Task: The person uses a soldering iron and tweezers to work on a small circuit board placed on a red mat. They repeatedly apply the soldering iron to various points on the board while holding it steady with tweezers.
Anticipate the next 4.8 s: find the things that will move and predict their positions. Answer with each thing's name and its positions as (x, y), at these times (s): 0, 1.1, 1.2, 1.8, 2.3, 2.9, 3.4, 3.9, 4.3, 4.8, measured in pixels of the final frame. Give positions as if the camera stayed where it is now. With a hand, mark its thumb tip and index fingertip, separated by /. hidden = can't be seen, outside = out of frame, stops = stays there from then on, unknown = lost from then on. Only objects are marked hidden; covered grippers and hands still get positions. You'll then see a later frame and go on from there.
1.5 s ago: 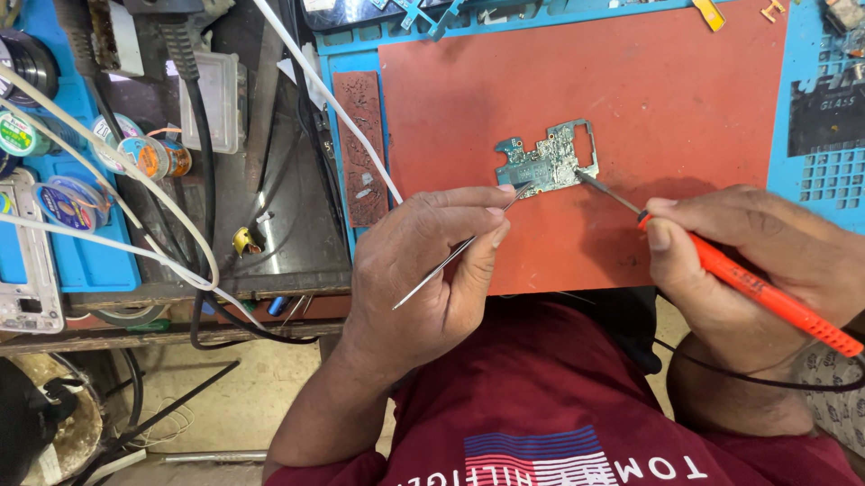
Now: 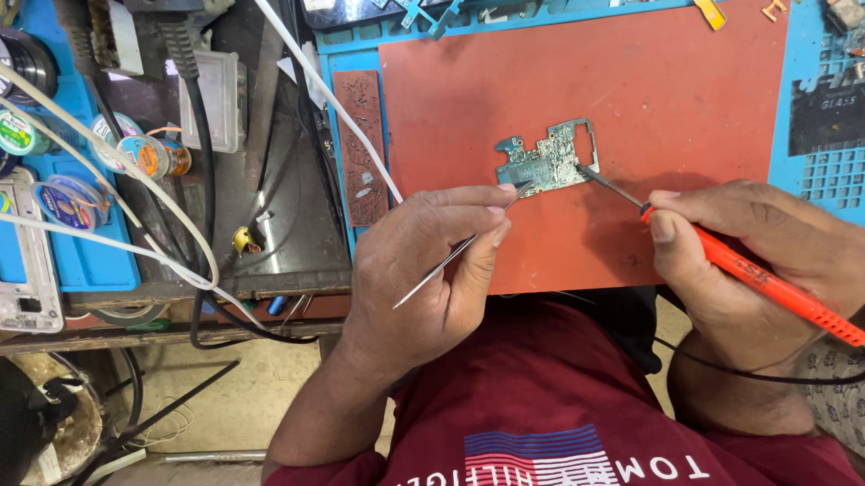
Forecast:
orange soldering iron: (739, 267) (735, 264) (728, 271) (734, 263) (721, 269) (722, 265) (718, 268) (715, 266) (714, 260) (711, 256)
right hand: (648, 205)/(667, 205) (648, 200)/(667, 191) (640, 208)/(660, 200) (642, 203)/(663, 195) (639, 202)/(658, 197) (635, 204)/(656, 192) (629, 204)/(655, 189) (629, 204)/(650, 191) (622, 205)/(646, 186) (626, 201)/(645, 184)

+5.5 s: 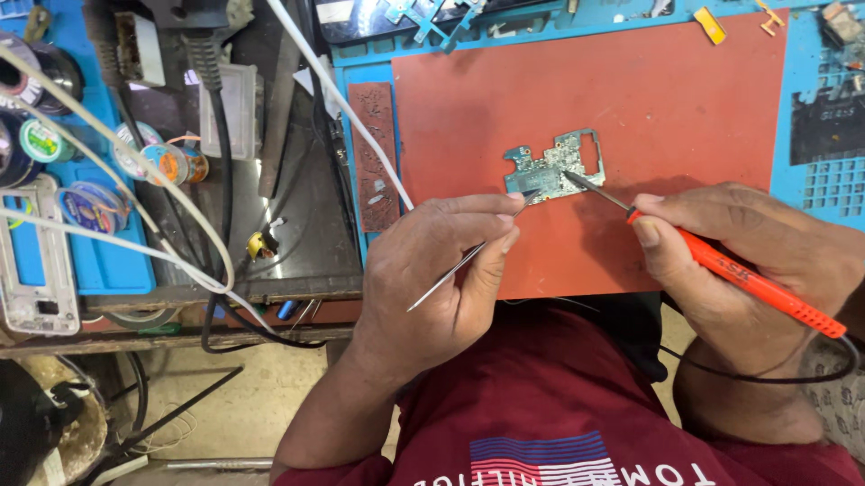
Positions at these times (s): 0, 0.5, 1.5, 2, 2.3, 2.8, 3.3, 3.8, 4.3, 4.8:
orange soldering iron: (720, 266) (714, 262) (711, 250) (709, 252) (706, 255) (713, 253) (720, 254) (664, 267) (589, 240) (713, 223)
metal tweezers: (469, 255) (467, 255) (467, 255) (468, 255) (465, 255) (465, 255) (446, 244) (464, 233) (513, 218) (681, 108)
left hand: (511, 230)/(499, 225) (511, 231)/(499, 223) (509, 229)/(496, 224) (508, 231)/(496, 222) (507, 232)/(495, 223) (511, 232)/(496, 222) (492, 226)/(476, 204) (497, 216)/(479, 195) (532, 214)/(506, 179) (496, 202)/(490, 106)
right hand: (635, 206)/(657, 187) (632, 207)/(654, 188) (633, 199)/(649, 178) (628, 194)/(649, 179) (623, 202)/(646, 183) (632, 194)/(652, 179) (646, 200)/(656, 177) (599, 236)/(602, 206) (555, 245)/(562, 214) (648, 203)/(668, 154)

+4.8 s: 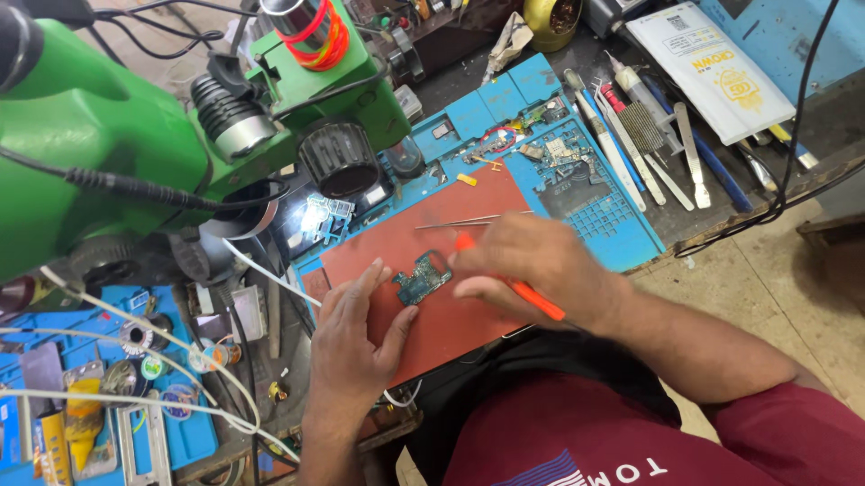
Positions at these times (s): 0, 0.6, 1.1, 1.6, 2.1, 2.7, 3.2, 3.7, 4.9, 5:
orange soldering iron: (507, 279) (538, 271) (558, 266) (568, 262) (590, 241) (530, 297) (560, 270) (553, 288) (547, 294) (546, 284)
small green circuit board with cutout: (423, 278) (409, 278) (411, 289) (437, 284) (440, 279) (426, 284) (432, 298) (425, 301) stops
left hand: (411, 313)/(378, 263) (384, 284)/(385, 285) (409, 316)/(404, 290) (474, 291)/(395, 234) (476, 293)/(398, 229) (443, 312)/(362, 252) (439, 316)/(383, 234) (435, 323)/(373, 241) stops
right hand: (468, 282)/(457, 255) (501, 265)/(499, 243) (528, 246)/(531, 237) (534, 238)/(536, 236) (562, 215)/(558, 223) (491, 293)/(487, 274) (506, 270)/(509, 251) (499, 284)/(501, 273) stops

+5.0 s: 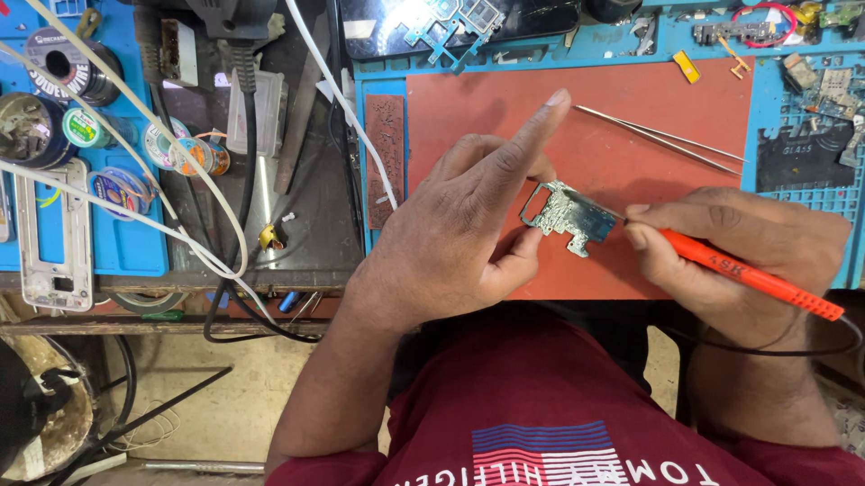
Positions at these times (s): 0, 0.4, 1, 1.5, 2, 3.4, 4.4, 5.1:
orange soldering iron: (714, 261) (713, 264) (704, 270) (708, 261) (701, 272) (704, 270) (704, 260) (803, 223)
left hand: (526, 236)/(554, 94) (524, 236)/(555, 95) (523, 236)/(553, 94) (523, 233)/(544, 107) (524, 234)/(551, 102) (525, 235)/(551, 100) (524, 234)/(553, 100) (609, 260)/(552, 103)
right hand: (628, 222)/(644, 210) (627, 227)/(640, 214) (618, 232)/(634, 211) (625, 229)/(640, 213) (619, 231)/(635, 213) (622, 229)/(637, 211) (619, 228)/(637, 204) (795, 184)/(752, 190)

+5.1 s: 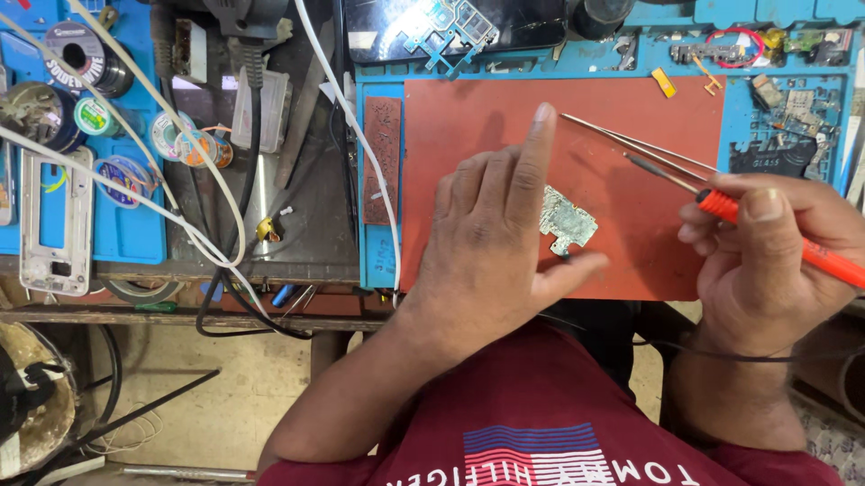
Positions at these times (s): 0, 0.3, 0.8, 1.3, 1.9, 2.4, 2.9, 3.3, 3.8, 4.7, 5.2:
orange soldering iron: (770, 232) (719, 273) (680, 288) (692, 284) (696, 281) (689, 276) (677, 273) (672, 253) (642, 204) (676, 266) (592, 347)
small green circuit board with cutout: (564, 220) (530, 220) (524, 224) (526, 223) (526, 223) (522, 224) (523, 222) (524, 220) (526, 218) (519, 209) (519, 209)
small yellow and black part: (266, 229) (266, 229) (266, 229) (266, 229) (266, 229) (266, 229) (266, 229) (266, 229) (266, 229) (276, 221) (438, 300)
left hand: (591, 263)/(539, 110) (525, 273)/(530, 125) (517, 270)/(530, 128) (520, 272)/(530, 120) (518, 273)/(524, 121) (520, 269)/(516, 133) (521, 267)/(518, 133) (522, 265)/(515, 133) (523, 251)/(518, 141) (278, 239)/(264, 206) (435, 314)/(427, 291)
right hand: (763, 195)/(725, 202) (657, 239)/(668, 217) (617, 260)/(623, 233) (622, 255)/(633, 233) (623, 249)/(635, 234) (623, 253)/(634, 232) (624, 253)/(638, 235) (642, 253)/(651, 235) (638, 246)/(640, 241) (620, 239)/(625, 222) (536, 367)/(564, 333)

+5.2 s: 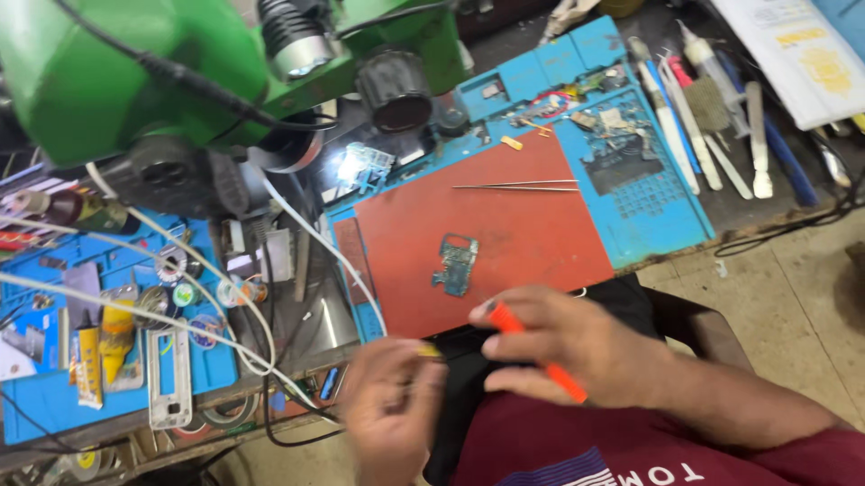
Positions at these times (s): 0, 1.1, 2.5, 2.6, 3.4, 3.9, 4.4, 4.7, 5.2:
orange soldering iron: (530, 347) (522, 316) (493, 356) (489, 356) (496, 344) (467, 343) (472, 347) stops
scrap circuit board with metal shields: (611, 121) (611, 121) (611, 121) (611, 121) (611, 121) (611, 121) (638, 119) (638, 116) (487, 204)
left hand: (429, 367)/(413, 348) (544, 349)/(551, 350) (522, 382)/(513, 367) (518, 380)/(509, 366) (524, 372)/(516, 353) (500, 369)/(494, 354) (503, 373)/(499, 356) (501, 374)/(495, 357) (508, 375)/(499, 358)
right hand: (501, 379)/(495, 340) (640, 326)/(672, 281) (580, 139)/(588, 103) (583, 133)/(587, 106) (579, 114)/(572, 85) (603, 170)/(581, 154) (628, 142)/(603, 96) (642, 128)/(621, 99) (497, 221)/(476, 198)

